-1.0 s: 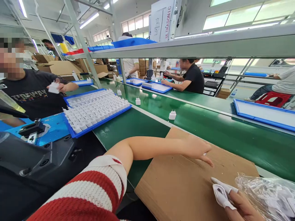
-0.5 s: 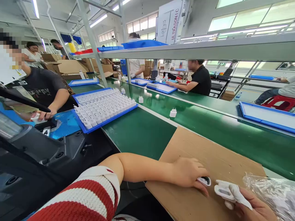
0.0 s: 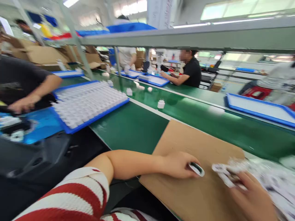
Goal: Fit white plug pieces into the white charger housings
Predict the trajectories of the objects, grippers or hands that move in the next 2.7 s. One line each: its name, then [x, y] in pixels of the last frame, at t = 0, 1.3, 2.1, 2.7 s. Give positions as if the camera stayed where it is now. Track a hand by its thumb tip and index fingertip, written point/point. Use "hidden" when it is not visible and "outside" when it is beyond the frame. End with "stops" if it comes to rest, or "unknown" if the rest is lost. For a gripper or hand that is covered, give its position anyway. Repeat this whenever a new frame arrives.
white charger housing: [196, 169] [205, 168] [204, 167] [206, 169]
white plug piece: [224, 176] [212, 170] [198, 162] [201, 163]
left hand: [198, 176]/[200, 168] [201, 172]/[198, 162] [201, 172]/[201, 165] [202, 172]/[200, 165]
right hand: [224, 178]/[223, 175] [208, 166]/[210, 161] [204, 168]/[196, 158] [205, 169]/[197, 161]

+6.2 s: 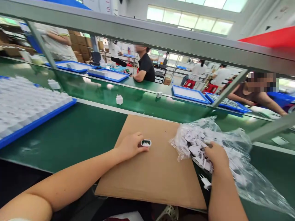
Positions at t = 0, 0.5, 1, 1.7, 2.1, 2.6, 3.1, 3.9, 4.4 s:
white plug piece: hidden hidden hidden hidden hidden [230, 149] [154, 135] [147, 140] [144, 139]
left hand: [148, 148]/[142, 146] [148, 145]/[146, 141] [147, 145]/[146, 141] [146, 146]/[146, 141] [147, 145]/[146, 141] [148, 145]/[147, 141] [149, 144]/[149, 141] [150, 144]/[150, 142] [148, 144]/[142, 145]
right hand: [205, 145]/[202, 143] [215, 146]/[212, 143] [215, 155]/[203, 146] [206, 142]/[210, 142] [226, 150]/[219, 143] [217, 151]/[213, 141] [154, 135]/[155, 131] [148, 140]/[146, 138] [152, 143]/[147, 139]

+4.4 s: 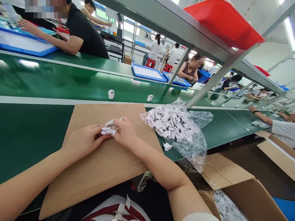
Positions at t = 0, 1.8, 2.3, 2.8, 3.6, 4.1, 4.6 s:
white charger housing: [106, 131] [52, 79] [52, 79] hidden hidden hidden hidden
white plug piece: [108, 128] [53, 79] hidden hidden hidden hidden hidden
white charger housing: [111, 94] [111, 94] [126, 87] [153, 93] hidden hidden hidden
white charger housing: [150, 98] [150, 98] [150, 98] [150, 98] [172, 94] hidden hidden
white charger housing: hidden [181, 96] [181, 96] [181, 96] [181, 96] [175, 96] [169, 95]
right hand: [115, 131]/[108, 128] [174, 134]/[176, 131] [174, 134]/[175, 132] [173, 134]/[173, 132] stops

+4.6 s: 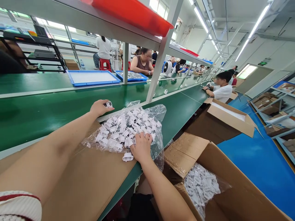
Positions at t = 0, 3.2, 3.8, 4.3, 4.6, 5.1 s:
white charger housing: [109, 104] [57, 173] stops
left hand: [114, 107]/[109, 102] outside/[34, 199] outside/[36, 201] outside/[32, 201] outside/[28, 220] [3, 210]/[15, 198]
right hand: [133, 142]/[134, 138] [44, 211]/[55, 187] [28, 214]/[4, 214] [35, 209]/[21, 220] [36, 211]/outside [84, 179]/[79, 178]

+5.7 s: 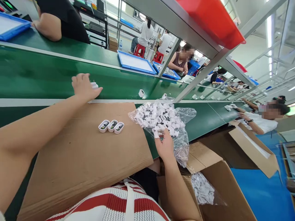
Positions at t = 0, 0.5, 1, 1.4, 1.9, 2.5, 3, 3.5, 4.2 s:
white charger housing: [94, 87] [71, 93] [71, 93] [71, 93] [71, 93] [71, 93] hidden hidden hidden
white plug piece: [94, 83] [68, 88] [68, 88] [68, 88] [68, 88] [68, 88] hidden hidden hidden
white charger housing: [112, 126] [112, 126] [112, 126] [112, 126] [112, 126] [112, 126] [120, 126] [128, 127] [119, 132]
white charger housing: [119, 128] [118, 129] [116, 131] [114, 130] [115, 130] hidden hidden [83, 91] [83, 91]
white plug piece: [159, 131] [131, 133] [135, 136] [119, 129] [117, 127] hidden hidden [81, 86] [81, 86]
white plug piece: hidden hidden hidden hidden hidden hidden hidden [150, 136] [123, 129]
left hand: [105, 88]/[95, 81] [120, 132]/[123, 129] [118, 135]/[119, 129] [119, 133]/[120, 125] [117, 133]/[120, 123] unknown
right hand: [153, 133]/[154, 132] [131, 133]/[133, 125] [134, 133]/[136, 125] [124, 130]/[121, 127] [122, 132]/[116, 129] [159, 133]/[154, 128] unknown

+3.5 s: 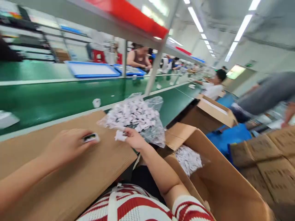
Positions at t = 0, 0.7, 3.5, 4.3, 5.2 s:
white charger housing: [91, 138] [69, 148] hidden hidden hidden
white plug piece: [120, 136] [88, 142] hidden outside hidden
white plug piece: hidden hidden [117, 131] [108, 139] [93, 141]
left hand: [99, 137]/[96, 134] [92, 148]/[94, 140] unknown
right hand: [112, 139]/[113, 133] [98, 142]/[92, 144] [114, 134]/[114, 131] [102, 142]/[104, 136] [98, 142]/[91, 144]

